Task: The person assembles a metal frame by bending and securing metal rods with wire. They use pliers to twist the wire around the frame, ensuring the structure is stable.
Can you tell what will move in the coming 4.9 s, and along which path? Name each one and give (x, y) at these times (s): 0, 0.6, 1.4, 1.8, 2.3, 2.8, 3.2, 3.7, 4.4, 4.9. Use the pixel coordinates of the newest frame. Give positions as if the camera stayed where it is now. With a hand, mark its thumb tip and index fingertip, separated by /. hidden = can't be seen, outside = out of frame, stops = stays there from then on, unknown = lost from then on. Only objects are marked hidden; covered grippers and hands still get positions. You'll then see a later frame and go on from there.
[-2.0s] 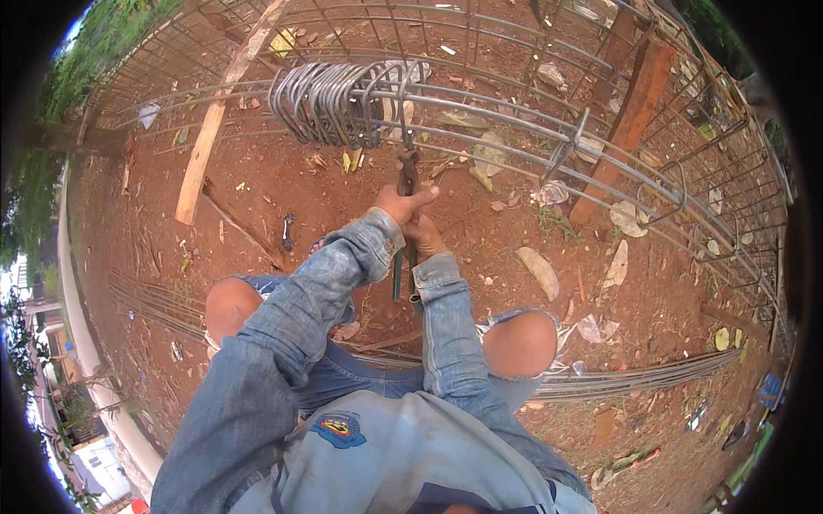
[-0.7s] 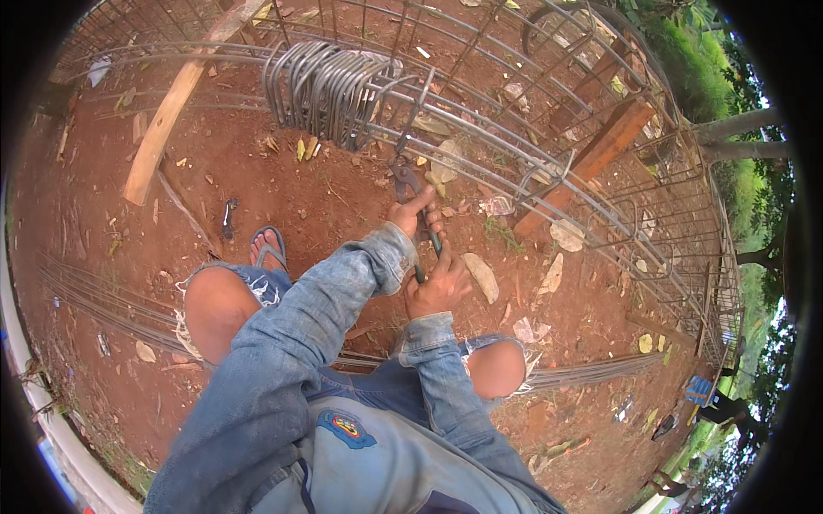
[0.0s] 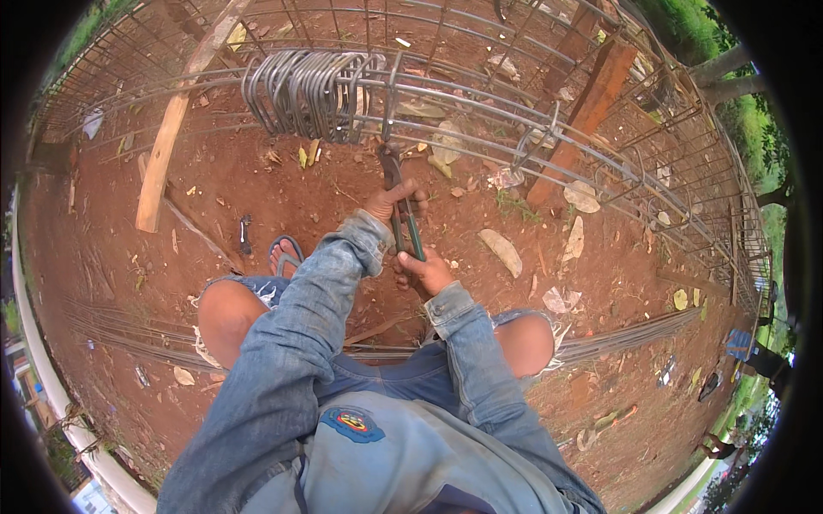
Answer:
green-handled pliers: (401, 206) (396, 208) (419, 199) (418, 191) (427, 187) (427, 190) (404, 204) (400, 214) (369, 225) (459, 223)
left hand: (411, 174)/(415, 189) (399, 160)/(408, 179) (417, 152)/(424, 168) (422, 150)/(427, 166) (429, 149)/(435, 164) (430, 153)/(434, 165) (423, 183)/(412, 192) (425, 187)/(413, 198) (401, 201)/(369, 197) (496, 279)/(490, 243)
right hand: (400, 256)/(394, 253) (402, 247)/(389, 259) (439, 269)/(442, 243) (442, 258)/(461, 203) (462, 251)/(466, 192) (452, 252)/(472, 202) (397, 254)/(407, 234) (399, 259)/(382, 258) (366, 259)/(362, 251) (352, 311)/(351, 292)

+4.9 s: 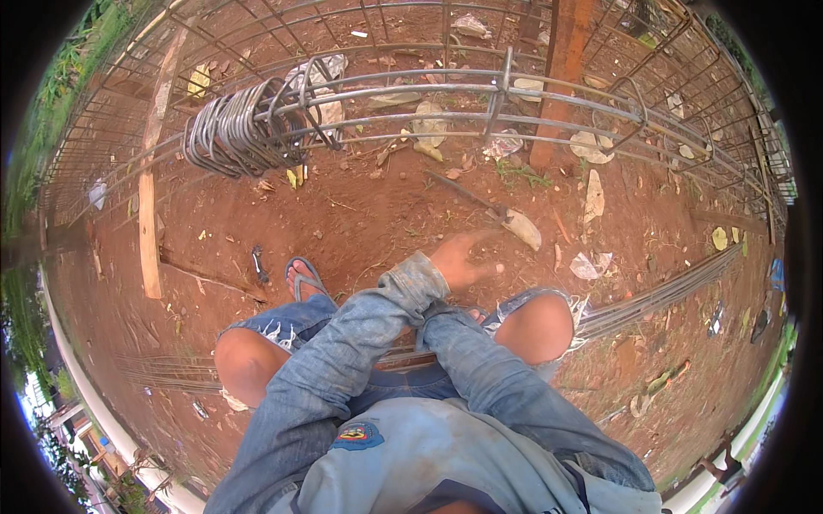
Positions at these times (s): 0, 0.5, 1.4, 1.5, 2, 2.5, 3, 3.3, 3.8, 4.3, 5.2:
pale wooden plank: (150, 148) (150, 148) (150, 148) (150, 148) (156, 125) (156, 125) (154, 123) (150, 118) (155, 106) (130, 112) (139, 263)
narrow rebar frame: (437, 107) (437, 107) (437, 107) (437, 107) (437, 107) (437, 107) (437, 107) (416, 115) (396, 107) (390, 89) (388, 85)
left hand: (500, 268)/(490, 227) (346, 118)/(363, 115) (365, 193)/(353, 177) (328, 199)/(317, 182) (188, 219)/(162, 201) (191, 226)/(169, 199) (191, 226)/(171, 201) (188, 229)/(166, 207) (197, 197)/(175, 184) (168, 213)/(156, 196) (208, 388)/(191, 384)
right hand: (368, 319)/(366, 300) (339, 320)/(335, 299) (364, 268)/(366, 254) (371, 259)/(375, 245) (388, 245)/(396, 233) (392, 197)/(411, 186) (368, 45)/(397, 52) (341, 81)/(402, 110) (326, 87)/(390, 104) (319, 54)/(374, 85) (310, 52)/(373, 88)

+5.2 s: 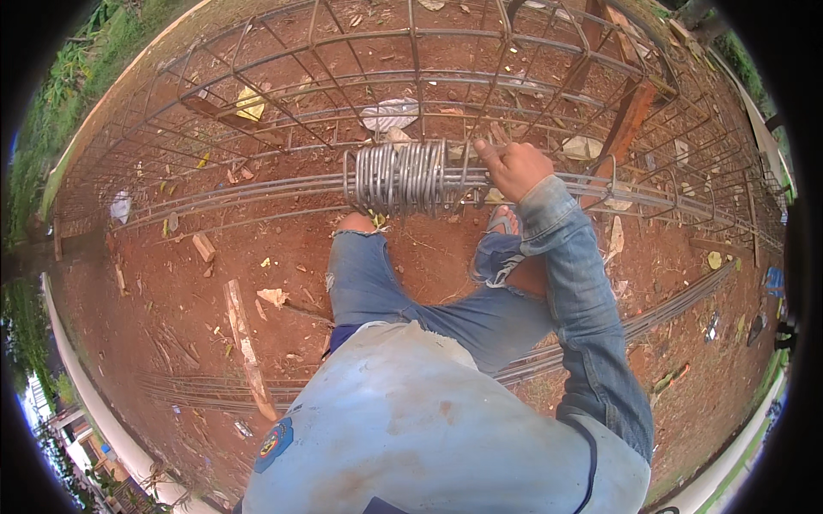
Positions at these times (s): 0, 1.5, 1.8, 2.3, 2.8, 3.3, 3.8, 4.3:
narrow rebar frame: (527, 184) (560, 189) (555, 185) (561, 187) (559, 189) (551, 189) stops
left hand: (277, 412)/(255, 409) (352, 216)/(362, 145) (347, 215)/(355, 144) (355, 217)/(362, 146) (343, 215)/(348, 150) (346, 213)/(348, 155) (295, 225)/(292, 170) (253, 234)/(254, 182)
right hand: (473, 144)/(506, 176) (457, 156)/(488, 179) (451, 158)/(482, 180) (458, 159)/(491, 183) (440, 164)/(474, 183) (442, 164)/(478, 182) (457, 166)/(494, 189) (446, 167)/(483, 187)

